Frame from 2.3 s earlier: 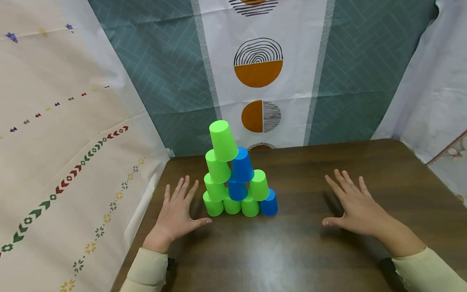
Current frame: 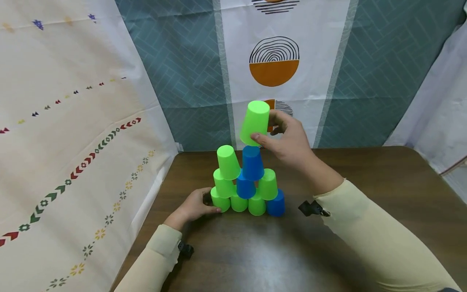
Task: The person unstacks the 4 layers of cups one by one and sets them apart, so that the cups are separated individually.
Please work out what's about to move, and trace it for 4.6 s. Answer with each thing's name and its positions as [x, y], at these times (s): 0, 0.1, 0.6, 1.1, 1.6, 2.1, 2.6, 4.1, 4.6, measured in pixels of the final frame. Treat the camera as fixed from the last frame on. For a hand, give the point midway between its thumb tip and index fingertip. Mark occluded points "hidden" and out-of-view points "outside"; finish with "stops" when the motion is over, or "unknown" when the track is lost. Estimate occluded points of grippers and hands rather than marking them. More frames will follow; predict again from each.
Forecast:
green plastic cup: [255, 123] [268, 122] [321, 140] [336, 160] [335, 164] stops
right hand: [254, 124] [267, 123] [321, 141] [337, 159] [337, 163] [337, 164] [337, 166] [269, 159] [252, 161]

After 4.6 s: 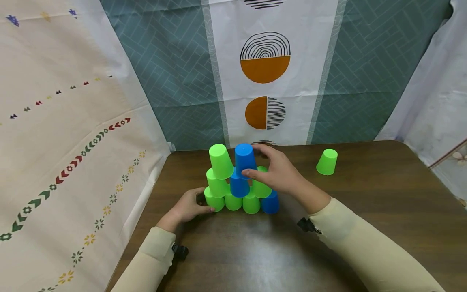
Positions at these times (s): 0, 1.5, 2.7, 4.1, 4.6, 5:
blue plastic cup: [245, 161] [343, 147] [354, 163] stops
right hand: [244, 159] [343, 146] [355, 160] [353, 164] stops

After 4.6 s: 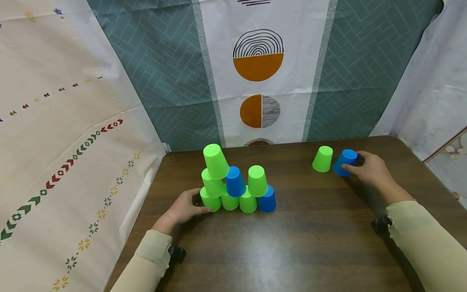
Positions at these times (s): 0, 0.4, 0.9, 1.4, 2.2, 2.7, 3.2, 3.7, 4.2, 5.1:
green plastic cup: [216, 161] [216, 161] [216, 161] [216, 161] [216, 161] [216, 161] [217, 156] [252, 141] [308, 145] [359, 171]
right hand: [347, 160] [346, 160] [350, 149] [299, 138] [218, 152] [208, 156] [211, 151] [250, 136] [308, 141] [362, 166]

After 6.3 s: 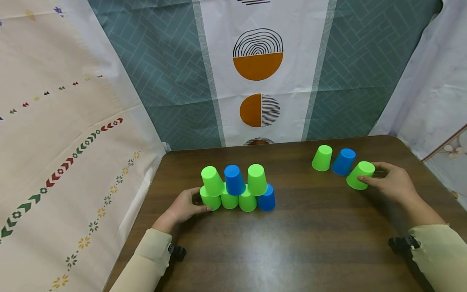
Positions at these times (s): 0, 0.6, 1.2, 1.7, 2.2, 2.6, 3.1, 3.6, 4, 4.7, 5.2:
green plastic cup: [257, 179] [257, 179] [257, 179] [257, 179] [257, 179] [257, 179] [257, 179] [256, 178] [262, 173] [282, 166] [296, 163]
right hand: [364, 171] [364, 171] [362, 154] [319, 153] [288, 160] [268, 166] [253, 171] [252, 172] [260, 166] [282, 158] [296, 156]

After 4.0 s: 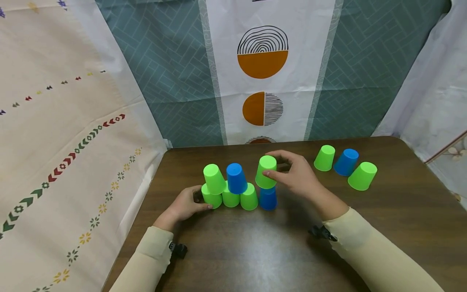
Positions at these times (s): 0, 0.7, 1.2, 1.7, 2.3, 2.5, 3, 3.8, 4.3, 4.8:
green plastic cup: [266, 172] [287, 165] [300, 163] [318, 166] [340, 175] [346, 178] [355, 186] [359, 190] stops
right hand: [263, 165] [286, 157] [299, 155] [318, 159] [343, 167] [349, 171] [357, 177] [361, 184] stops

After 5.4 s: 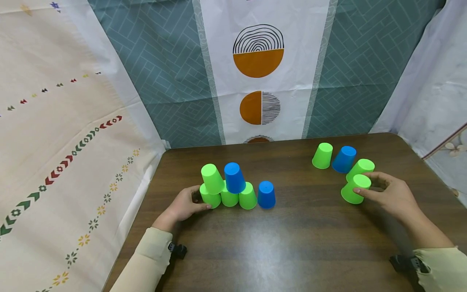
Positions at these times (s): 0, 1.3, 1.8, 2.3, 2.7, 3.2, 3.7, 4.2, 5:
blue plastic cup: [234, 178] [234, 178] [234, 178] [234, 178] [234, 178] [234, 178] [234, 177] [244, 170] [283, 166]
right hand: [358, 183] [281, 167] [242, 167] [230, 169] [229, 172] [229, 174] [229, 174] [241, 165] [283, 162]

